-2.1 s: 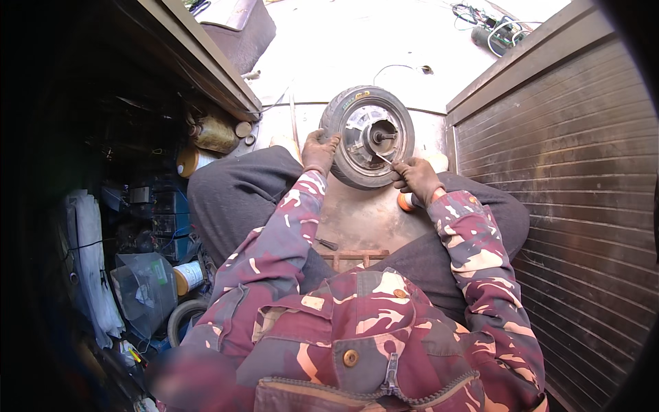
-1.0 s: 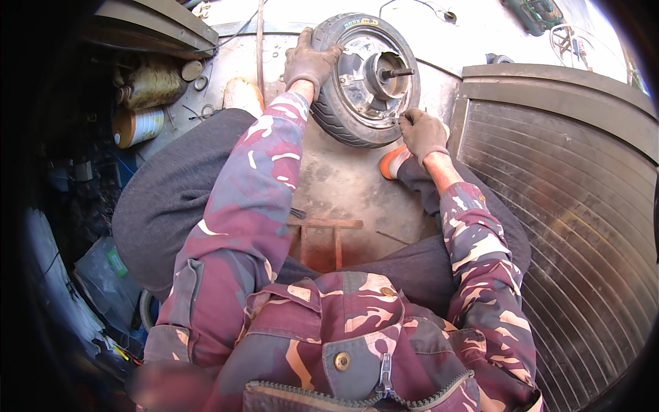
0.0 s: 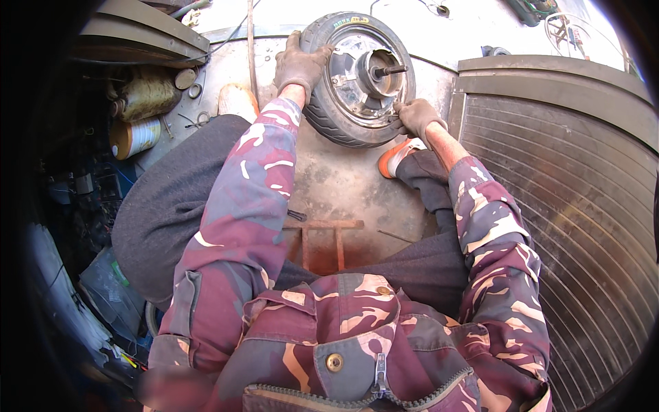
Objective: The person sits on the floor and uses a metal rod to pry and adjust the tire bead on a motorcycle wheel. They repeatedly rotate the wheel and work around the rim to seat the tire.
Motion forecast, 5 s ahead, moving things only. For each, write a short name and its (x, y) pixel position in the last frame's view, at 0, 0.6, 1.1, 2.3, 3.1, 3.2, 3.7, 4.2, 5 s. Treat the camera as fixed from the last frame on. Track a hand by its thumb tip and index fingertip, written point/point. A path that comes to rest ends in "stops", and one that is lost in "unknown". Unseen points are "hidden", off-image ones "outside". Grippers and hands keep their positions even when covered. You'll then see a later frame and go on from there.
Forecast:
thin silver metal rod tool: (397, 106) (393, 116) stops
right hand: (394, 104)/(397, 119) (395, 120)/(401, 113) (391, 112)/(404, 119) (389, 109)/(388, 124) (394, 111)/(409, 110) (392, 112)/(406, 113) (388, 120)/(399, 115) (395, 100)/(400, 116) (387, 120)/(400, 115)

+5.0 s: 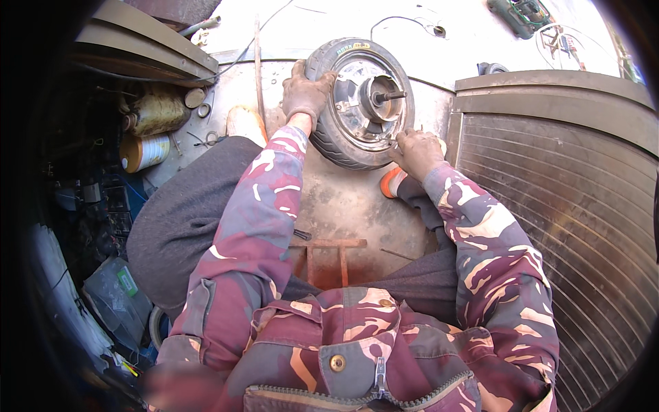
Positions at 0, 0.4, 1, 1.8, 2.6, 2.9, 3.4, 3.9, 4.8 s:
motorcycle wheel with black tire and silver hub: (359, 103) (358, 103) (357, 103) (359, 103) (362, 107) (350, 108) (340, 104) (317, 96) (326, 101)
thin silver metal rod tool: (392, 143) (396, 140) (391, 142) (388, 138) (428, 131) (458, 95) hidden hidden hidden
left hand: (333, 75)/(299, 63) (334, 75)/(301, 63) (334, 75)/(300, 64) (333, 75)/(299, 64) (320, 79)/(292, 65) (288, 86)/(268, 80) (271, 91)/(260, 90) (262, 101)/(251, 97) (260, 152)/(258, 158)
right hand: (391, 149)/(404, 143) (402, 131)/(399, 148) (393, 140)/(402, 153) (393, 137)/(400, 147) (419, 132)/(413, 143) (474, 101)/(457, 117) (584, 136)/(567, 132) (587, 138)/(560, 132) (549, 81)/(537, 67)

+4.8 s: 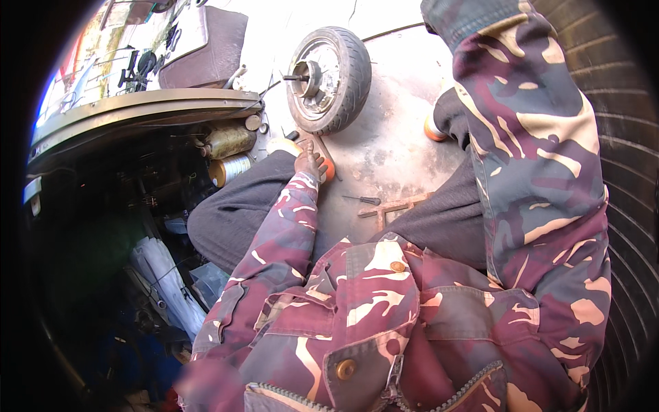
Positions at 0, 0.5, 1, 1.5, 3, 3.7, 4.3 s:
motorcycle wheel with black tire and silver hub: (328, 80) (328, 80) (326, 81) (321, 80) (402, 63) (421, 76) (431, 70)
thin silver metal rod tool: hidden outside outside (303, 1) outside (392, 10) (404, 10)
left hand: (309, 141)/(313, 147) (287, 110)/(293, 113) (294, 84)/(301, 89) (301, 90)/(298, 97) (396, 76)/(360, 43) (427, 85)/(395, 44) (389, 60)/(384, 50)
right hand: outside outside outside/(313, 6) (305, 3)/(325, 16) outside/(363, 0) (400, 17)/(402, 21) (411, 15)/(415, 21)

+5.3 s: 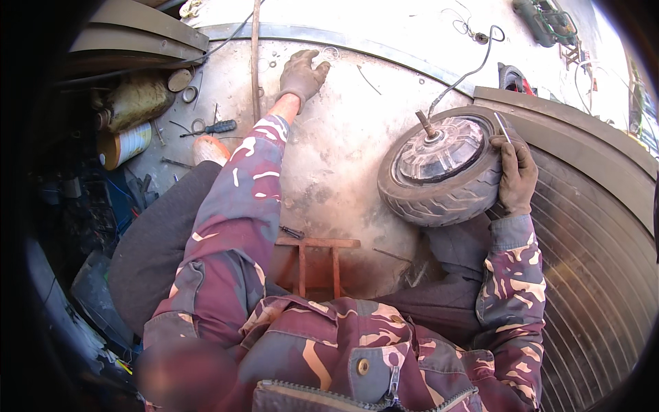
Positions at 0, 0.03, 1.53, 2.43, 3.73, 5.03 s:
motorcycle wheel with black tire and silver hub: (444, 165) (443, 165) (444, 163) (450, 164) (361, 98) (336, 86)
thin silver metal rod tool: (502, 129) (502, 129) (500, 128) (509, 101) (530, 136) hidden
left hand: (323, 64)/(311, 53) (328, 65)/(315, 52) (429, 103)/(430, 133) (463, 143)/(439, 118) (341, 44)/(301, 35) (280, 66)/(281, 58)
right hand: (506, 145)/(496, 141) (506, 145)/(496, 142) (502, 143)/(493, 140) (519, 122)/(495, 117) (557, 151)/(544, 128) (567, 185)/(548, 155)

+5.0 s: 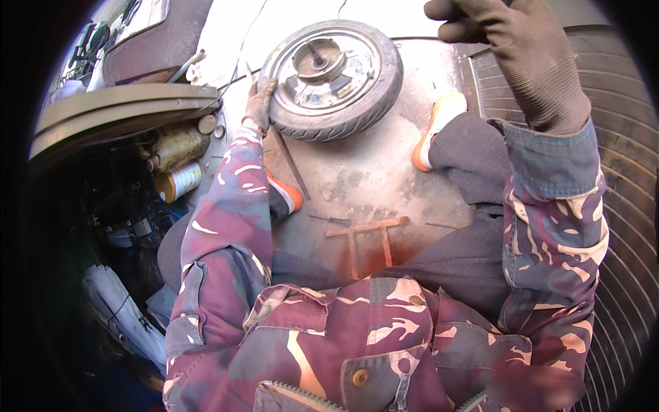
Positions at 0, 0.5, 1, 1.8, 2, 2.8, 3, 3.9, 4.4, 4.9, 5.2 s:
motorcycle wheel with black tire and silver hub: (329, 79) (356, 92) (355, 88) (343, 77) (343, 78) (343, 77) (342, 77) (347, 82) (349, 88) stops
thin silver metal rod tool: hidden hidden hidden (407, 84) (407, 85) (407, 84) (404, 84) (409, 91) (401, 107) (406, 64) (404, 29)
left hand: (271, 83)/(274, 78) (294, 80)/(291, 72) (301, 73)/(275, 77) (303, 69)/(269, 74) (302, 68)/(269, 75) (302, 69)/(267, 74) (302, 69)/(267, 74) (313, 88)/(272, 87) (308, 89)/(271, 85) (309, 66)/(276, 66) (309, 70)/(276, 69)
right hand: outside (465, 4)/(450, 1) (438, 41)/(426, 38) (412, 83)/(413, 79) (411, 82)/(413, 80) (413, 86)/(411, 79) (406, 89)/(415, 81) (407, 87)/(420, 100) (407, 106)/(418, 111) (415, 63)/(424, 70) (411, 33)/(418, 39)

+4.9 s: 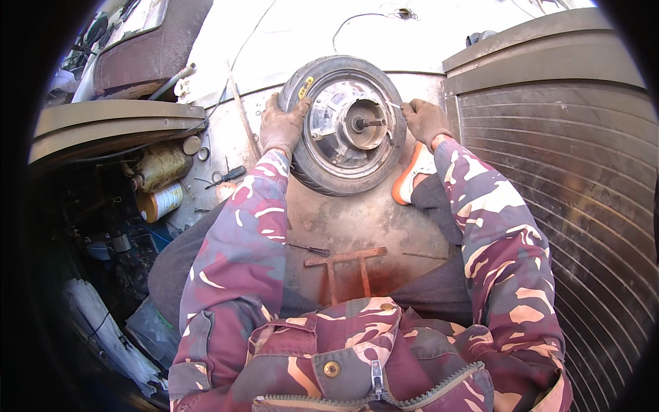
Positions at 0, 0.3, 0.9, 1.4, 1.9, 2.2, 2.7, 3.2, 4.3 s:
thin silver metal rod tool: (394, 105) (396, 71) (385, 92) (382, 95) (383, 96) (380, 97) (387, 97) hidden (391, 106)
right hand: (404, 105)/(410, 112) (404, 77)/(408, 81) (394, 90)/(404, 93) (391, 93)/(400, 95) (386, 97)/(397, 98) (381, 98)/(396, 99) (389, 85)/(396, 98) (395, 90)/(406, 97) (387, 95)/(394, 113)

